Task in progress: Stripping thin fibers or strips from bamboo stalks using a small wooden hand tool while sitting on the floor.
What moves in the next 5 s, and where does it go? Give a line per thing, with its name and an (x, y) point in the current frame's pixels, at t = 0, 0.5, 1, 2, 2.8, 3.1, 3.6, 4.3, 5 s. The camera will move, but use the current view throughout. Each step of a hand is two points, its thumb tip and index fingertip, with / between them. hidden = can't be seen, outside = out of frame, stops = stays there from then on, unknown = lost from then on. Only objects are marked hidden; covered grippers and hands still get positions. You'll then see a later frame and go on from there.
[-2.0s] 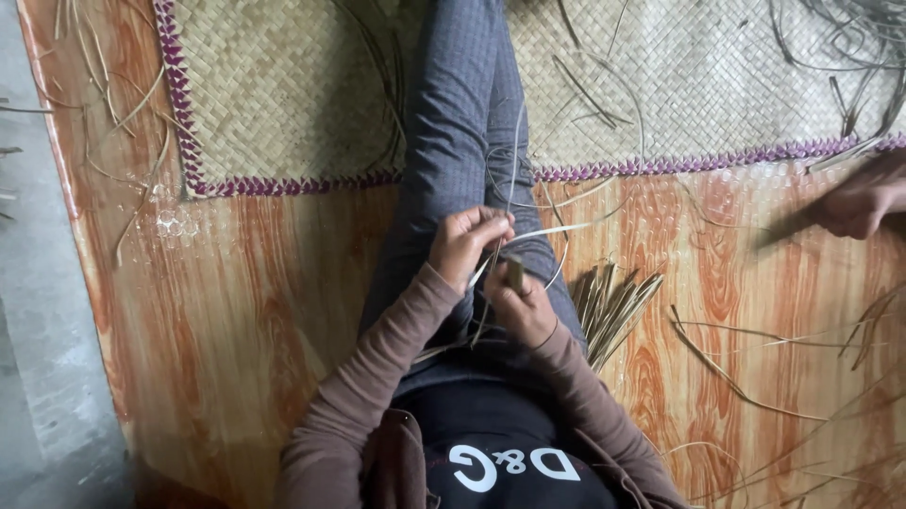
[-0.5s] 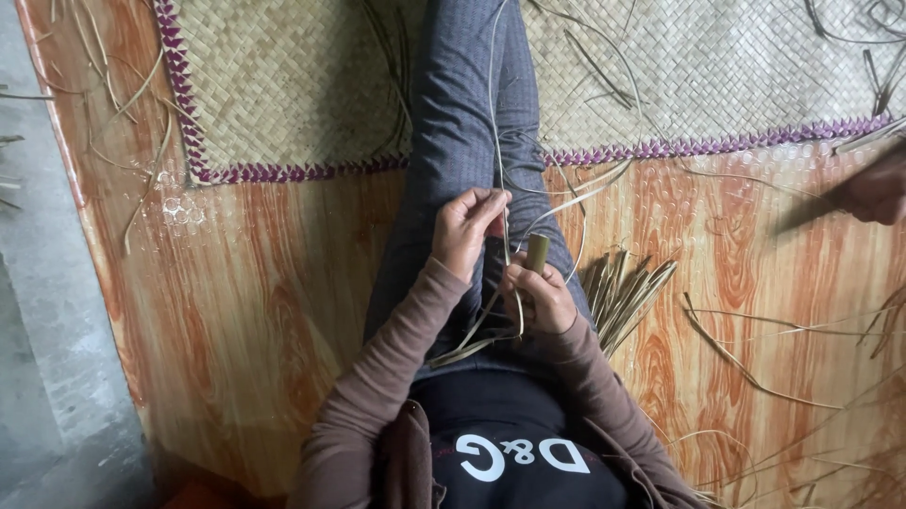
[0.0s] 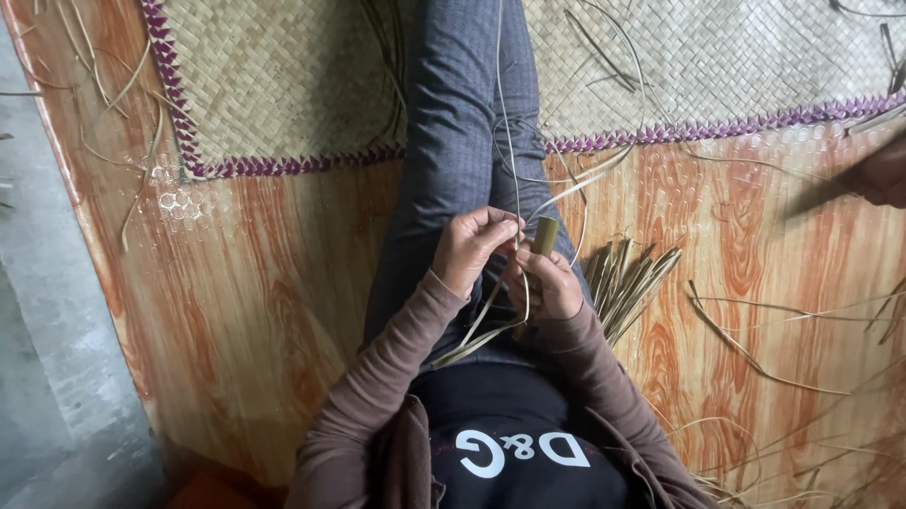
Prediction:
small flat wooden hand tool: (542, 247) (569, 245) (574, 247) (570, 245) (560, 243) (556, 244) (549, 252) (571, 234) (528, 265)
long pale split bamboo strip: (518, 240) (530, 227) (533, 232) (534, 232) (530, 217) (522, 207) (517, 188) (543, 220) (513, 166)
left hand: (519, 226)/(521, 222) (524, 235)/(525, 231) (528, 240)/(527, 237) (535, 236)/(537, 234) (531, 215)/(531, 213) (525, 191)/(526, 189) (522, 150)/(521, 154) (549, 226)/(549, 220) (520, 136)/(520, 141)
right hand: (522, 252)/(520, 275) (525, 237)/(530, 231) (538, 239)/(535, 240) (543, 241)/(535, 248) (534, 246)/(528, 260) (528, 252)/(525, 258) (524, 263)/(519, 266) (547, 234)/(536, 233) (510, 282)/(506, 288)

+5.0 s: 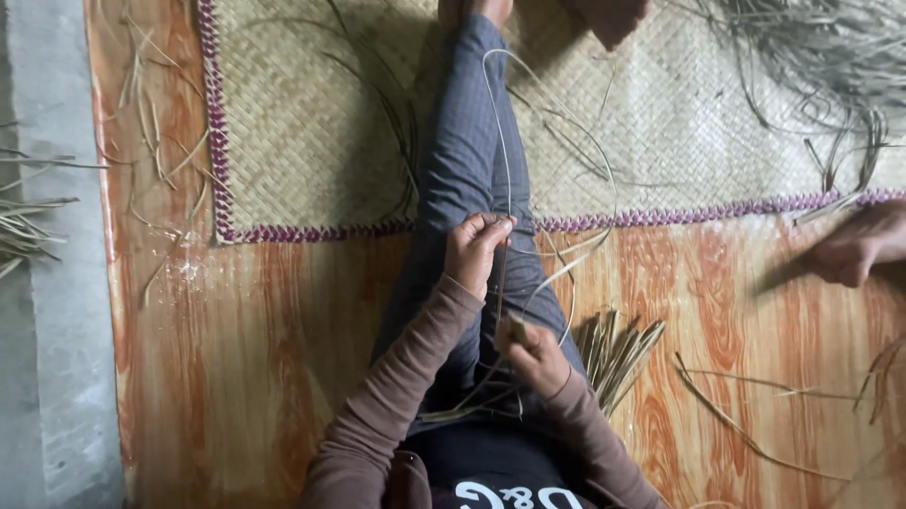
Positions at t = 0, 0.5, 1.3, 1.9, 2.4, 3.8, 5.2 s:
small flat wooden hand tool: (521, 335) (574, 270) (539, 233) (530, 271) (523, 307) (586, 269) (531, 298)
long pale split bamboo strip: (505, 247) (508, 229) (496, 227) (497, 224) (489, 220) (564, 245) (517, 222)
left hand: (511, 224)/(511, 227) (516, 228)/(516, 225) (502, 238)/(501, 232) (501, 222)/(503, 222) (487, 189)/(490, 185) (566, 251)/(568, 247) (521, 203)/(523, 210)
right hand: (505, 351)/(502, 357) (532, 278)/(526, 269) (516, 245)/(511, 236) (503, 268)/(506, 271) (503, 306)/(506, 311) (568, 261)/(559, 277) (506, 300)/(513, 301)

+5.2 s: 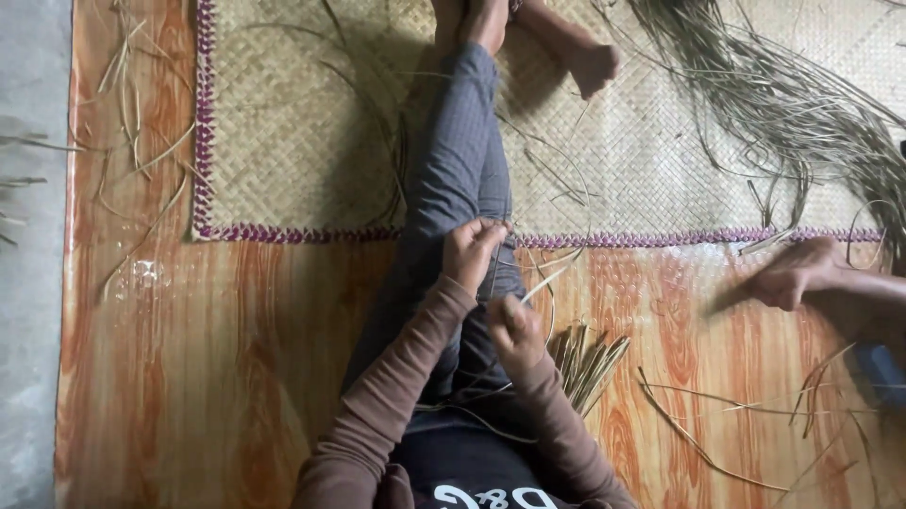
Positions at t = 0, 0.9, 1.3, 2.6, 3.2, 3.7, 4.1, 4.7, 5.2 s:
small flat wooden hand tool: (510, 320) (556, 303) (546, 304) (543, 311) (523, 319) (551, 319) (549, 325) (568, 307) (568, 309)
long pale split bamboo strip: (501, 247) (536, 283) (527, 287) (525, 300) (516, 294) (531, 299) (528, 304) (534, 324) (536, 337)
left hand: (506, 230)/(506, 237) (532, 285)/(538, 280) (524, 287)/(529, 285) (523, 298)/(523, 290) (518, 286)/(519, 287) (557, 269)/(561, 258) (527, 309)/(523, 312) (534, 344)/(522, 354) (528, 379)/(516, 389)
right hand: (486, 320)/(493, 322) (516, 299)/(519, 296) (522, 301)/(516, 305) (527, 308)/(521, 315) (503, 315)/(504, 307) (527, 306)/(524, 307) (540, 303)/(531, 302) (544, 297)/(545, 305) (557, 290)/(562, 306)

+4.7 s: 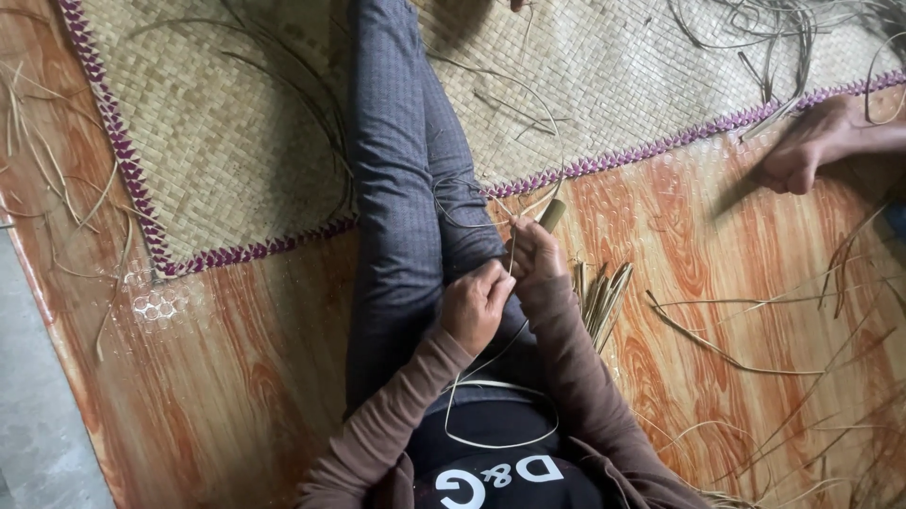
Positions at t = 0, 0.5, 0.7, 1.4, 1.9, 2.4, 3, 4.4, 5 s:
small flat wooden hand tool: (545, 226) (545, 229) (550, 241) (532, 255) (534, 263) (530, 256) (527, 257) (510, 279) (503, 337)
long pale split bamboo strip: (511, 254) (516, 268) (522, 297) (487, 234) (497, 273) (501, 249) (497, 247) (482, 236) (474, 252)
left hand: (513, 277)/(504, 289) (515, 314)/(505, 326) (510, 306)/(508, 309) (468, 161)/(468, 166) (445, 128)/(451, 126) (506, 240)/(505, 237) (495, 237)/(495, 237) (481, 202)/(481, 201) (473, 181)/(474, 180)
right hand: (516, 223)/(520, 231) (529, 211)/(538, 227) (532, 214)/(535, 226) (499, 255)/(497, 255) (504, 268)/(501, 268) (508, 252)/(505, 263) (501, 256)/(499, 266) (492, 280)/(490, 282) (490, 339)/(493, 342)

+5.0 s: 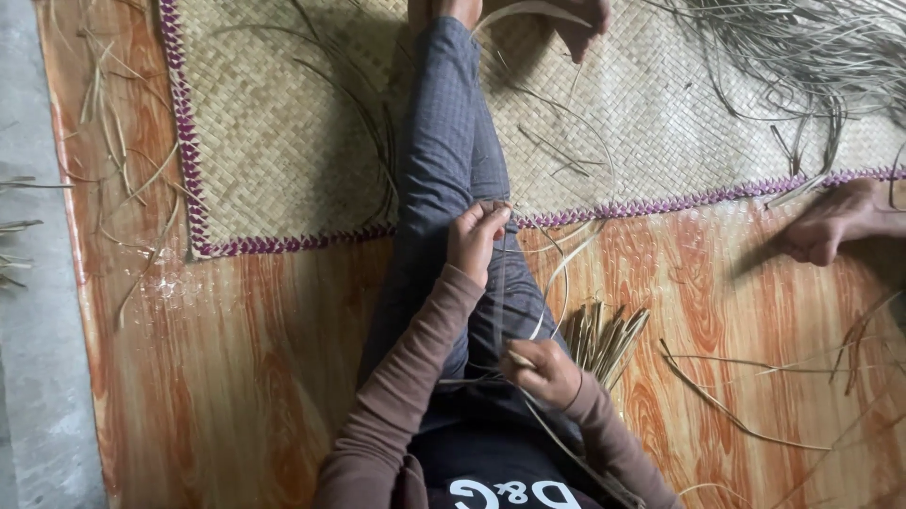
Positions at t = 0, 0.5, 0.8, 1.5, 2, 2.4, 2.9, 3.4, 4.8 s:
small flat wooden hand tool: (521, 362) (556, 259) (557, 269) (564, 269) (561, 275) (655, 250) (589, 272) (576, 291) (557, 287)
long pale split bamboo strip: (503, 276) (523, 241) (525, 249) (530, 256) (528, 265) (520, 319) (517, 326) (532, 290) (506, 286)
left hand: (510, 209)/(510, 208) (529, 235)/(527, 232) (530, 236)/(529, 235) (528, 256)/(532, 250) (527, 272)/(527, 266) (516, 286)/(516, 283) (523, 283)/(522, 283) (535, 290)/(531, 288) (505, 322)/(496, 328)
right hand: (508, 362)/(510, 366) (524, 248)/(530, 268) (529, 261)/(532, 270) (535, 261)/(532, 264) (546, 250)/(544, 262) (654, 215)/(652, 237) (582, 245)/(585, 257) (556, 277)/(555, 275) (548, 255)/(554, 271)

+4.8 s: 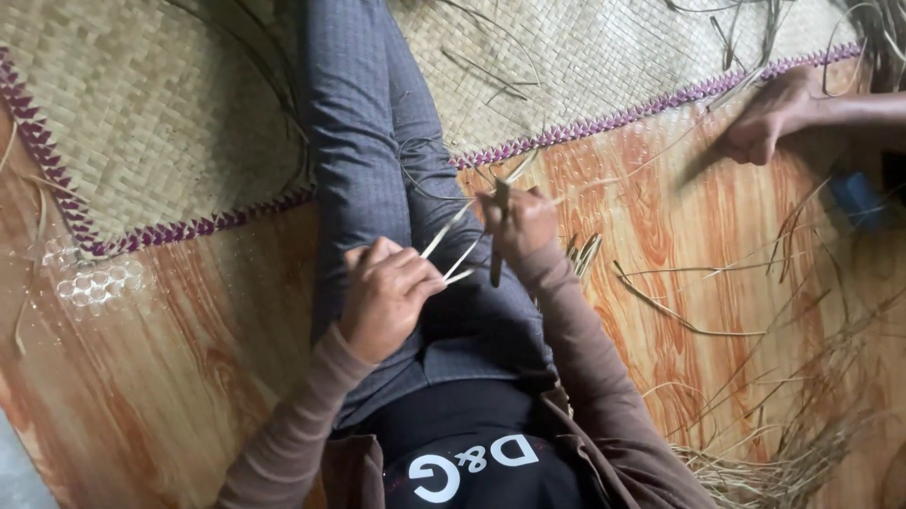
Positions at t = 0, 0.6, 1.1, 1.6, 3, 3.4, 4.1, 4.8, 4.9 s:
small flat wooden hand tool: (500, 229) (513, 224) (496, 234) (507, 223) (526, 217) (514, 260) (527, 216) (546, 176) (548, 170)
long pale split bamboo strip: (444, 238) (393, 236) (442, 260) (432, 262) (455, 242) (464, 250) (466, 265) (461, 301) (459, 302)
left hand: (447, 280)/(438, 287) (320, 259)/(323, 243) (445, 262)/(436, 272) (439, 263)/(432, 270) (465, 249)/(461, 252) (474, 254)/(479, 260) (492, 263)/(489, 274) (459, 319)/(458, 324) (451, 317)/(453, 321)
right hand: (485, 195)/(495, 211) (502, 199)/(505, 200) (482, 204)/(491, 213) (506, 185)/(499, 201) (516, 186)/(517, 212) (481, 262)/(479, 262) (510, 189)/(511, 205) (547, 141)/(543, 140) (549, 129)/(549, 141)

